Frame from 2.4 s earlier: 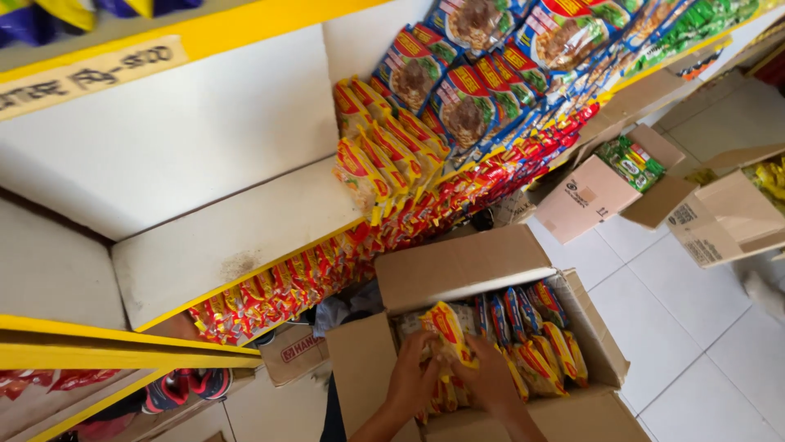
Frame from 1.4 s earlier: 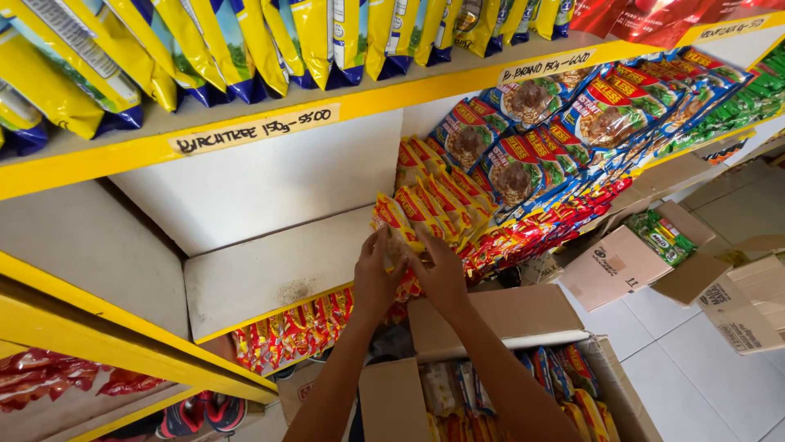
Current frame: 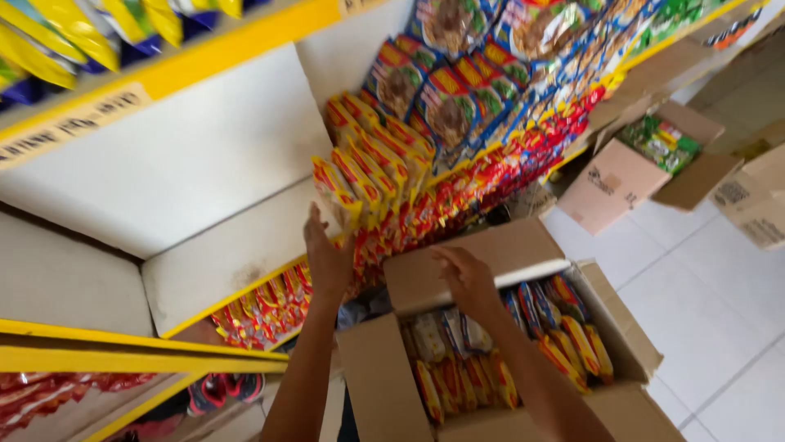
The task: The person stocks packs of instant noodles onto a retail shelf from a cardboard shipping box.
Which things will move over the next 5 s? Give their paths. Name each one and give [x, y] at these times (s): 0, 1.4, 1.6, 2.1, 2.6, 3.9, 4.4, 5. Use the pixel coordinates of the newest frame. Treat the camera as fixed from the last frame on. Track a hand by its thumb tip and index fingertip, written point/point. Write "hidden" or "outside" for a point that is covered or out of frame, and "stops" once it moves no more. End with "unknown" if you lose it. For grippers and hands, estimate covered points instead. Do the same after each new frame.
yellow and red noodle pack: hidden [496, 357] [480, 338] [355, 265] [311, 204] [328, 201] stops
left hand: [355, 233]/[319, 203] [495, 368]/[498, 358] [476, 367]/[468, 343] [374, 298]/[333, 266] [340, 240]/[302, 213] [435, 310]/[423, 291] [527, 369]/[521, 355] [534, 372]/[532, 354]
right hand: [445, 264]/[435, 247] [500, 372]/[504, 353] [486, 362]/[493, 337] [371, 293]/[373, 257] [333, 232]/[324, 211] [470, 299]/[464, 280] [550, 366]/[557, 350] [547, 359]/[551, 353]

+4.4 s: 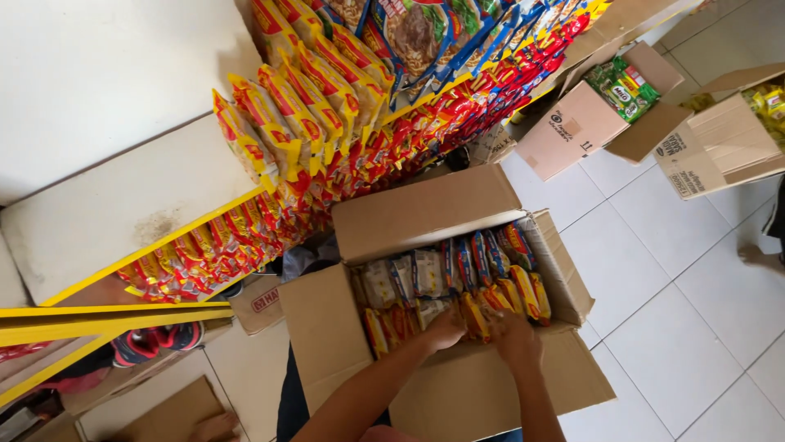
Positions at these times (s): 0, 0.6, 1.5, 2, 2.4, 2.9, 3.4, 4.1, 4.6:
yellow and red noodle pack: [473, 317] [482, 306] [362, 246] [239, 178] [229, 154] stops
left hand: [468, 325]/[463, 310] [474, 326]/[474, 309] [348, 279]/[324, 257] [256, 234]/[205, 207] [244, 208]/[214, 187] [248, 206]/[222, 185] [251, 205]/[214, 181] [421, 308]/[409, 284] [429, 327]/[422, 317]
right hand: [489, 326]/[498, 310] [487, 318]/[492, 311] [377, 288]/[387, 249] [238, 221]/[231, 187] [209, 194]/[195, 163] [214, 192]/[200, 159] [220, 199]/[208, 152] [460, 304]/[468, 280] [436, 346]/[453, 302]

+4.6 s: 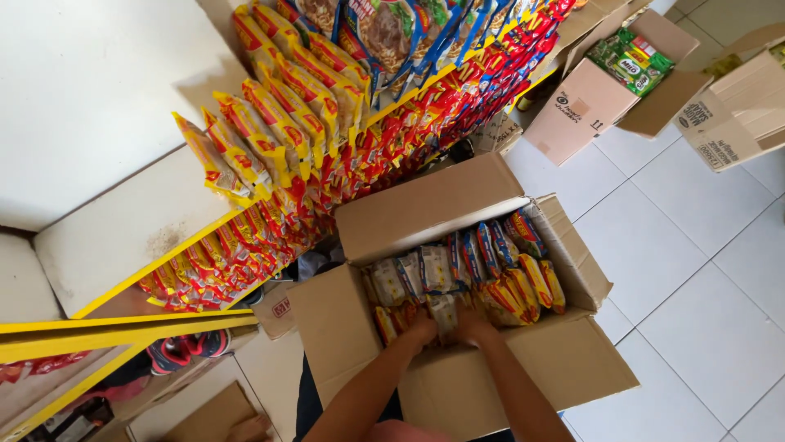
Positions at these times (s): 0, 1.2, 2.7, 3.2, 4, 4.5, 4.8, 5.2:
yellow and red noodle pack: [445, 316] [398, 301] [176, 190] [186, 188] [198, 185] stops
left hand: [438, 322]/[431, 312] [387, 312]/[378, 298] [225, 230]/[188, 206] [230, 229]/[194, 206] [386, 303]/[366, 275] [483, 328]/[488, 306] [479, 337]/[494, 307] [486, 325]/[476, 294]
right hand: [444, 341]/[459, 295] [413, 339]/[412, 274] [183, 228]/[154, 203] [190, 230]/[161, 199] [453, 306]/[461, 285] [499, 329]/[522, 310] [499, 325]/[515, 319] [509, 316]/[516, 310]

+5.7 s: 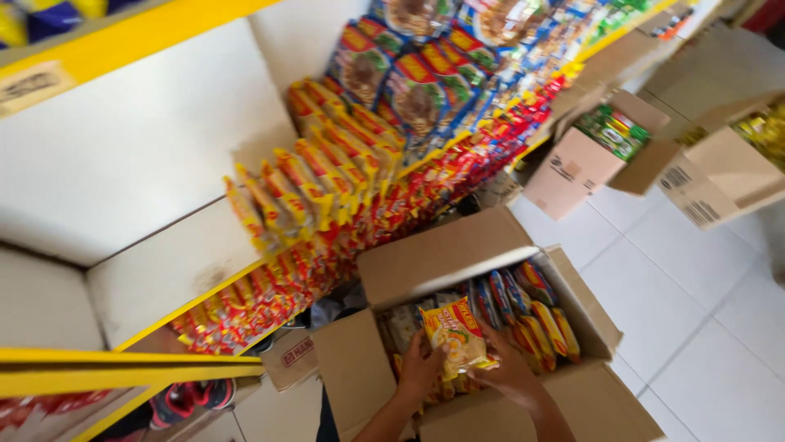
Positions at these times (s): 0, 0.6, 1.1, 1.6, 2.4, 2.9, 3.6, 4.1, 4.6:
yellow and red noodle pack: [455, 336] [291, 315] [225, 242] [227, 234] [218, 236] [220, 229] stops
left hand: [446, 344]/[433, 327] [316, 356]/[257, 326] [245, 286]/[216, 268] [247, 278]/[218, 258] [253, 280]/[204, 258] [387, 320]/[361, 291] [514, 349]/[509, 332] [512, 352]/[515, 337] [513, 364]/[507, 339]
right hand: [472, 367]/[478, 325] [315, 343]/[304, 308] [223, 274]/[207, 255] [227, 262]/[215, 236] [247, 278]/[237, 238] [426, 316]/[428, 289] [515, 345]/[530, 333] [516, 348]/[527, 342] [525, 339]/[532, 335]

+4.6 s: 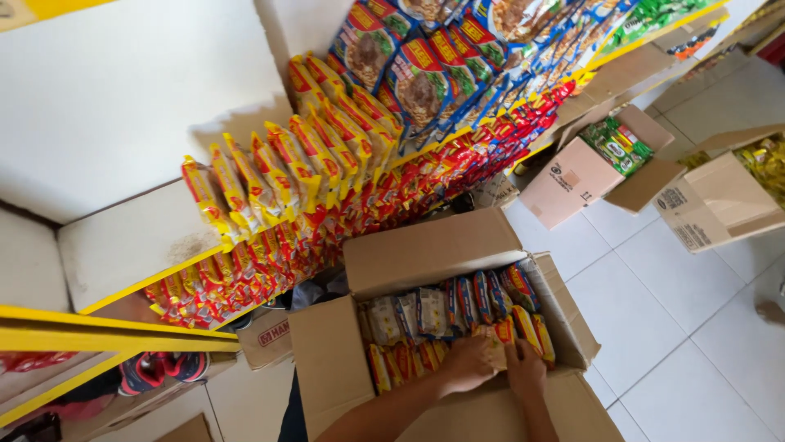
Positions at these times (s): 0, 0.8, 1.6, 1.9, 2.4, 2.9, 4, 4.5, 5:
yellow and red noodle pack: [494, 343] [379, 309] [171, 219] [180, 210] [184, 209] [182, 212] [201, 212] stops
left hand: [491, 367]/[489, 341] [384, 346]/[366, 309] [209, 260]/[170, 238] [213, 251]/[182, 231] [213, 250]/[182, 230] [213, 252]/[176, 226] [471, 351]/[467, 335] [508, 333]/[502, 337] [486, 345]/[484, 340]
right hand: [507, 344]/[515, 341] [388, 341]/[403, 304] [183, 255]/[164, 226] [192, 243]/[175, 214] [197, 242]/[183, 213] [192, 244]/[185, 211] [485, 347]/[497, 328] [500, 360]/[503, 345] [503, 359]/[510, 341]

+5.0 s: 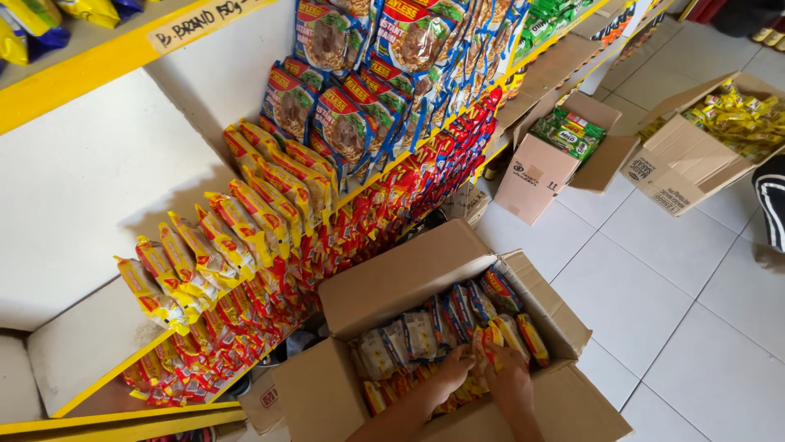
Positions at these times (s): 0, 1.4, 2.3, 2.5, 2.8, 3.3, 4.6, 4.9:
yellow and red noodle pack: [489, 346] [254, 355] [173, 301] [167, 300] [164, 296] [162, 300] [129, 300] [129, 300]
yellow and red noodle pack: [512, 340] hidden hidden hidden hidden hidden [506, 329] [506, 325]
left hand: [475, 353]/[474, 348] [245, 393]/[174, 378] [178, 344]/[131, 324] [183, 348]/[127, 324] [167, 346]/[123, 318] [168, 350]/[122, 320] [506, 332]/[512, 341] [513, 331]/[521, 341]
right hand: [488, 363]/[491, 344] [247, 388]/[236, 354] [132, 342]/[117, 319] [141, 341]/[116, 319] [138, 346]/[122, 320] [132, 355]/[121, 328] [503, 343]/[520, 318] [510, 348]/[518, 337]

